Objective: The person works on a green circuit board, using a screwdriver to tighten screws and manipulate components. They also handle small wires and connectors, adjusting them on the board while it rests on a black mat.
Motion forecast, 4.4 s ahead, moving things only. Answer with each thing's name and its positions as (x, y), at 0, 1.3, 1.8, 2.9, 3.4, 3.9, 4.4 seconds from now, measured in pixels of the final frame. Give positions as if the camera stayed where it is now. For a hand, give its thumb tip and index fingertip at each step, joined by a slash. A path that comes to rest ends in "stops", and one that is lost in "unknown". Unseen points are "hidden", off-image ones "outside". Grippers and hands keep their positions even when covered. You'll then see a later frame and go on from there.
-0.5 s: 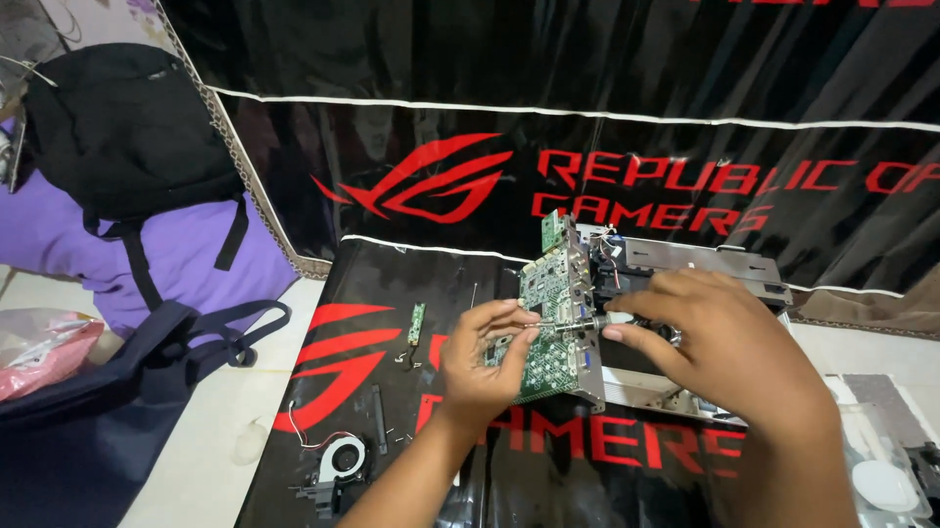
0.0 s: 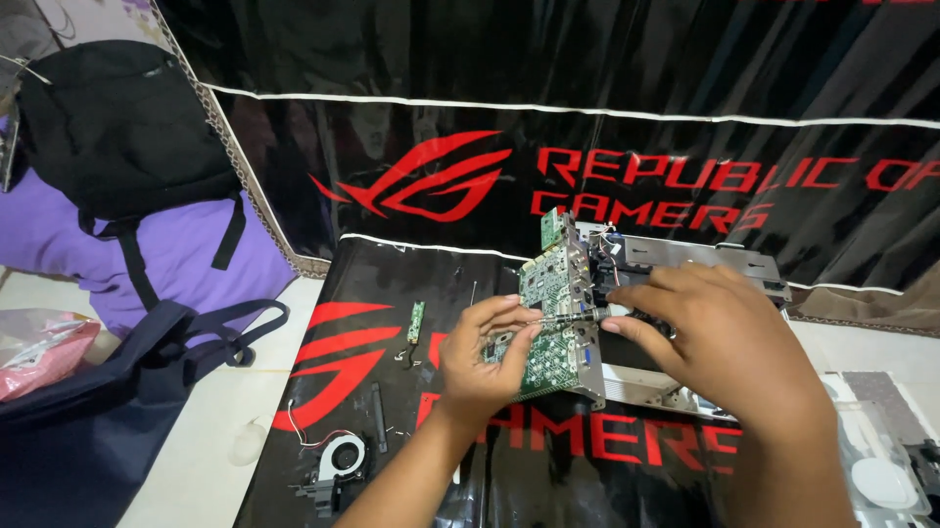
black and silver screwdriver: (617, 311) (699, 324) (718, 307) hidden (643, 321) stops
left hand: (537, 330)/(517, 301) (585, 399)/(573, 309) (601, 394)/(592, 330) (591, 396)/(585, 337) (587, 396)/(581, 323) stops
right hand: (612, 330)/(619, 304) (654, 339)/(604, 334) (635, 347)/(595, 338) (672, 326)/(640, 317) (643, 336)/(670, 316) (650, 334)/(670, 317) (647, 349)/(666, 318)

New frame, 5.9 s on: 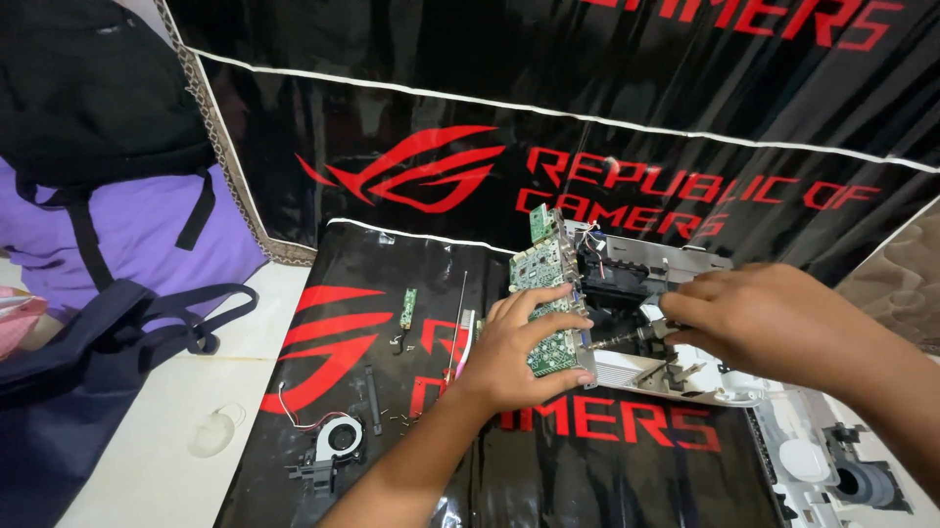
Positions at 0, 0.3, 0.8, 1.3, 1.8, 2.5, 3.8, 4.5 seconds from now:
black and silver screwdriver: (660, 329) (656, 332) (649, 333) (650, 331) (656, 331) (650, 288) (637, 285) (633, 287)
left hand: (590, 379)/(590, 327) (590, 380)/(589, 329) (590, 380)/(590, 330) (589, 379)/(589, 329) (589, 377)/(588, 328) (590, 375)/(573, 295) stops
right hand: (675, 341)/(687, 322) (667, 348)/(680, 325) (654, 347)/(677, 331) (661, 342)/(667, 322) (663, 344)/(678, 321) (660, 301)/(673, 278) (632, 310)/(636, 270) (635, 288)/(675, 281)

